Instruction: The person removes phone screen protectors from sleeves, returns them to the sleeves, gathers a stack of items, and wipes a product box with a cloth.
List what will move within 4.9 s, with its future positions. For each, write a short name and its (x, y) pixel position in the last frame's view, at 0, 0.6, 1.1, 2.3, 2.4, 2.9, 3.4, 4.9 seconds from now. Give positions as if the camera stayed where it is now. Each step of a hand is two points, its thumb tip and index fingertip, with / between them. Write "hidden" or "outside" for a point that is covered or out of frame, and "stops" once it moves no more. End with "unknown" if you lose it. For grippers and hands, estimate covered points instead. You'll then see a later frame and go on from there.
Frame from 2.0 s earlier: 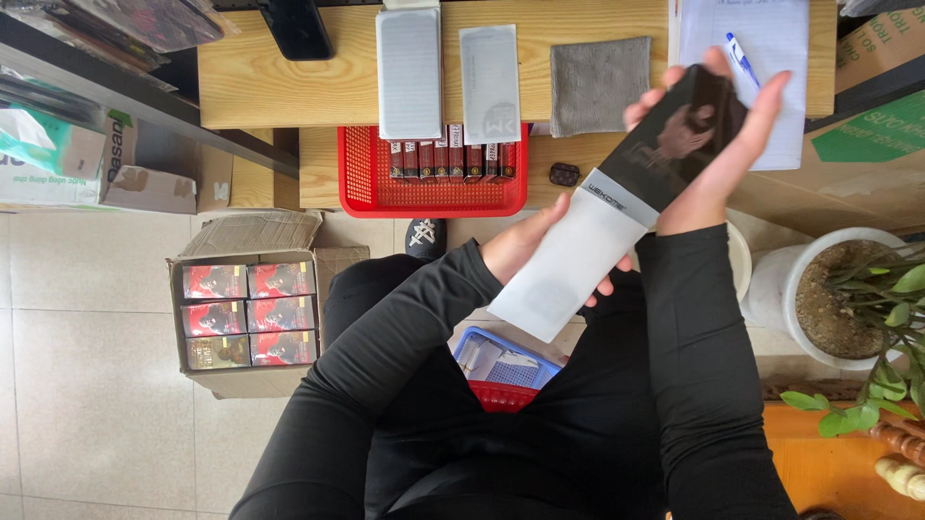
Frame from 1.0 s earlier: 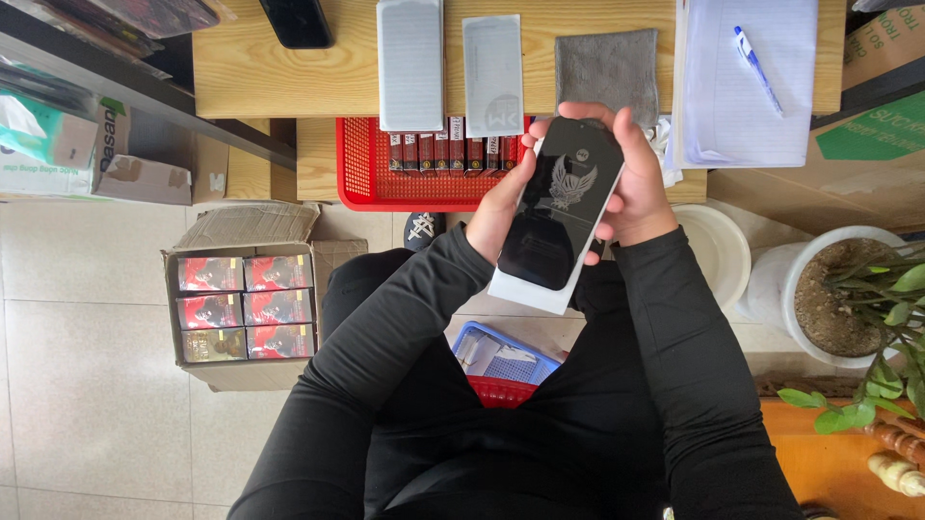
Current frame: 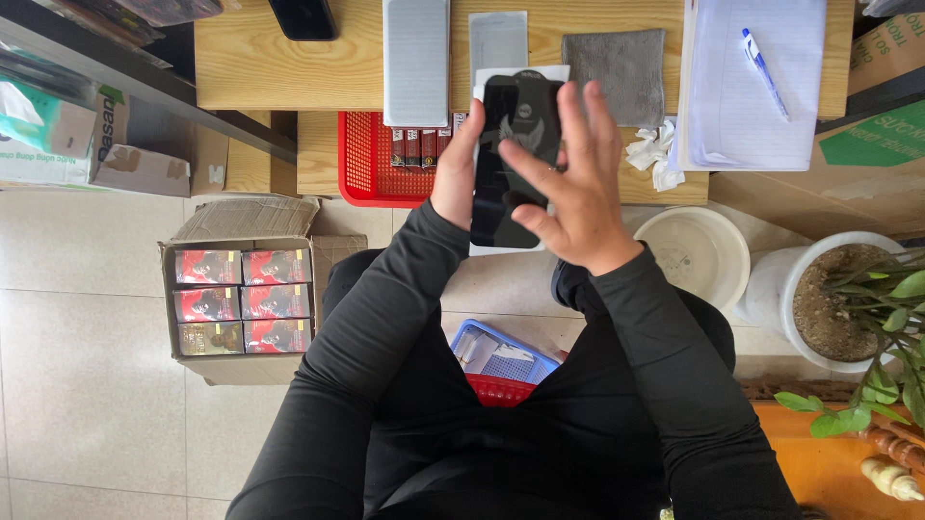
black glass screen protector: (515, 159) (472, 121) (529, 185) (509, 161) (520, 173) (530, 195) (529, 182) (487, 138)
white translucent sleeve: (515, 165) (469, 132) (526, 185) (508, 163) (517, 173) (526, 193) (525, 181) (492, 136)
left hand: (480, 106)/(548, 120) (419, 75)/(504, 70) (518, 132)/(553, 122) (488, 106)/(547, 114) (500, 134)/(521, 127) (532, 141)/(567, 140) (514, 130)/(567, 130) (440, 87)/(531, 86)
right hand: (523, 222)/(504, 152) (472, 275)/(445, 215) (584, 179)/(577, 99) (502, 261)/(470, 195) (520, 245)/(487, 174) (565, 202)/(574, 111) (572, 181)/(577, 96) (548, 200)/(529, 125)

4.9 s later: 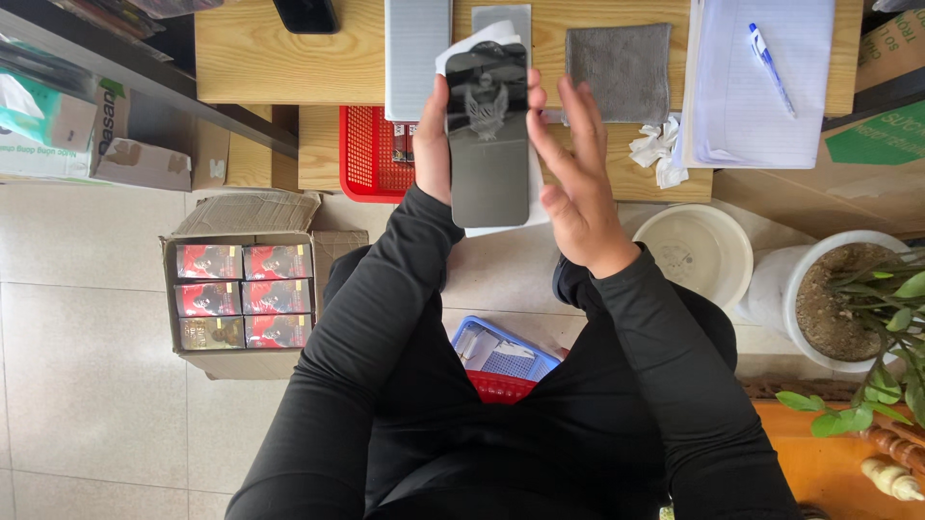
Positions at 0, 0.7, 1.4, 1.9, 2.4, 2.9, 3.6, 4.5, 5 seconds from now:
black glass screen protector: (488, 134) (438, 103) (448, 106) (455, 108) (484, 120) (541, 183) (556, 154) (581, 154) (593, 160)
white translucent sleeve: (493, 133) (445, 108) (450, 117) (458, 120) (457, 129) (534, 173) (537, 165) (559, 166) (516, 137)
left hand: (441, 82)/(533, 82) (379, 65)/(446, 33) (381, 67)/(419, 42) (390, 69)/(426, 49) (428, 70)/(451, 43) (538, 129)/(561, 95) (574, 172)/(547, 84) (581, 194)/(560, 101) (500, 125)/(490, 142)
right hand: (549, 197)/(531, 121) (522, 239)/(491, 171) (528, 224)/(510, 157) (529, 228)/(507, 167) (511, 259)/(480, 206) (579, 184)/(536, 151) (570, 137)/(560, 96) (590, 127)/(578, 106) (638, 113)/(586, 90)

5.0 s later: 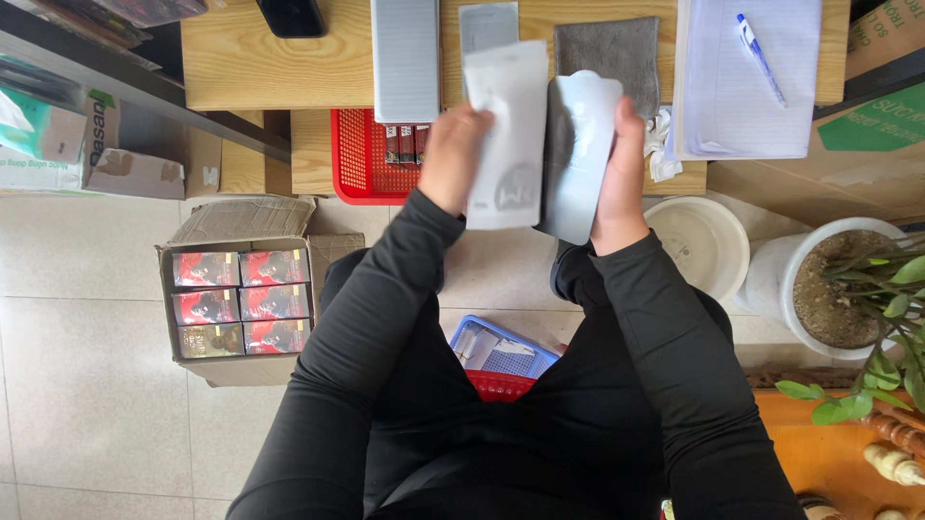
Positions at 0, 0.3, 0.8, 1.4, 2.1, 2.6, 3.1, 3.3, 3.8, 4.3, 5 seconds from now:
black glass screen protector: (581, 156) (587, 165) (596, 175) (609, 154) (620, 151) (663, 108) (641, 112) (632, 113) stops
white translucent sleeve: (504, 136) (468, 98) (491, 115) (518, 154) (519, 196) (519, 205) (530, 168) (535, 164) stops
left hand: (488, 123)/(478, 141) (447, 97)/(462, 90) (487, 115)/(487, 105) (518, 167)/(509, 154) (526, 183)/(537, 156) (546, 159)/(549, 166) (536, 159)/(536, 163) stops
right hand: (624, 108)/(573, 86) (651, 112)/(572, 97) (676, 148)/(595, 86) (675, 130)/(644, 52) (688, 98)/(646, 51) (771, 77)/(718, 72) (743, 75)/(701, 84) (729, 73)/(693, 83) (727, 74)/(694, 92) (703, 77)/(701, 87) (693, 77)/(711, 79)

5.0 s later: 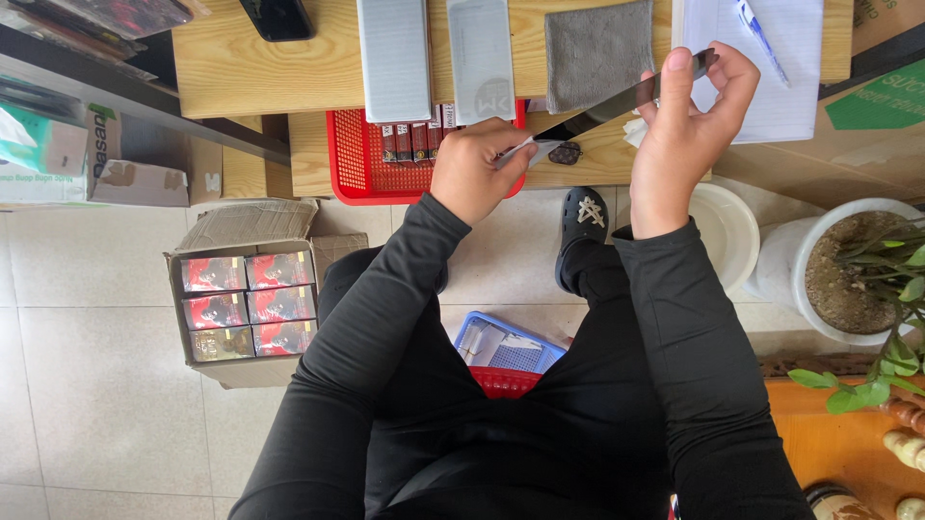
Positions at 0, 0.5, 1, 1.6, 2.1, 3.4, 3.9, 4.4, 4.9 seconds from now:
black glass screen protector: (622, 100) (629, 98) (622, 102) (602, 118) (558, 118) hidden hidden hidden hidden
white translucent sleeve: (523, 152) (524, 151) (522, 151) (545, 160) (522, 187) (482, 141) (508, 125) (538, 158) (533, 173)
left hand: (530, 152)/(531, 154) (529, 147)/(534, 147) (531, 148)/(536, 146) (549, 167)/(555, 161) (541, 156)/(554, 133) (436, 69)/(439, 117) (476, 100)/(465, 143) (517, 128)/(509, 154) (533, 151)/(518, 163)
right hand: (683, 62)/(703, 62) (697, 59)/(710, 73) (688, 59)/(701, 71) (641, 73)/(679, 58) (565, 107)/(583, 74) (478, 213)/(466, 204) (480, 221)/(476, 172) (541, 138)/(532, 150) (617, 76)/(597, 97)

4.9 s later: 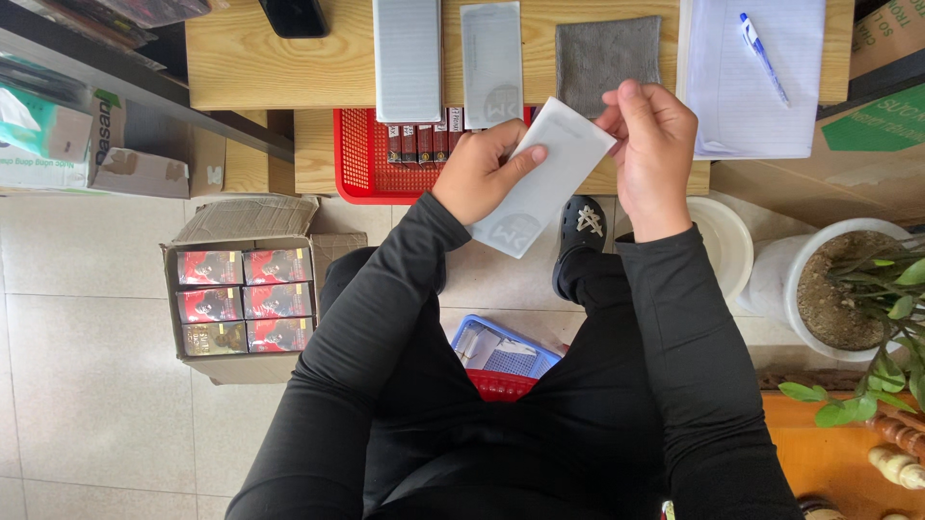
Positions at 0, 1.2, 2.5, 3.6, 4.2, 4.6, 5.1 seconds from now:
white translucent sleeve: (542, 178) (506, 104) (409, 44) (405, 55) stops
white translucent sleeve: (491, 65) (491, 65) (491, 65) (492, 68) (500, 86) (440, 139) (451, 129)
left hand: (543, 156)/(528, 168) (458, 94)/(458, 88) (456, 90)/(389, 52) (491, 111)/(484, 119) (495, 114)/(535, 89) (437, 102)/(540, 105) (455, 98)/(556, 125)
right hand: (628, 87)/(608, 107) (518, 164)/(509, 171) (535, 156)/(533, 139) (550, 152)/(550, 144) (541, 147)/(531, 151) (492, 206)/(484, 216) (486, 196)/(492, 192)

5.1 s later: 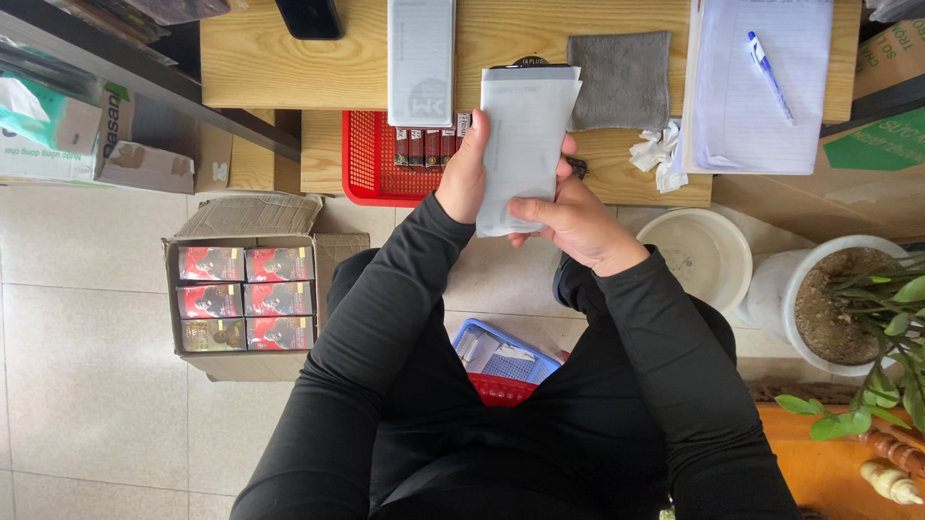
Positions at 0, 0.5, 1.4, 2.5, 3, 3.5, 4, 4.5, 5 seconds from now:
black glass screen protector: (525, 137) (521, 108) (616, 183) (591, 177) (562, 186) (547, 175) (495, 133) (488, 125) (545, 184)
white translucent sleeve: (523, 152) (519, 149) (627, 237) (590, 253) (589, 196) (586, 175) (522, 144) hidden (549, 185)
left hand: (477, 107)/(572, 136) (463, 106)/(560, 132) (555, 188)/(644, 226) (551, 164)/(621, 203) (526, 145)/(609, 173) (512, 135)/(565, 130) (450, 100)/(475, 84) (440, 88)/(522, 99) (526, 142)/(577, 154)
right hand: (499, 203)/(506, 199) (523, 203)/(521, 199) (710, 163)/(633, 89) (672, 113)/(625, 81) (647, 128)/(608, 87) (576, 194)/(567, 116) (497, 270)/(467, 200) (498, 273)/(466, 209) (606, 171)/(595, 91)

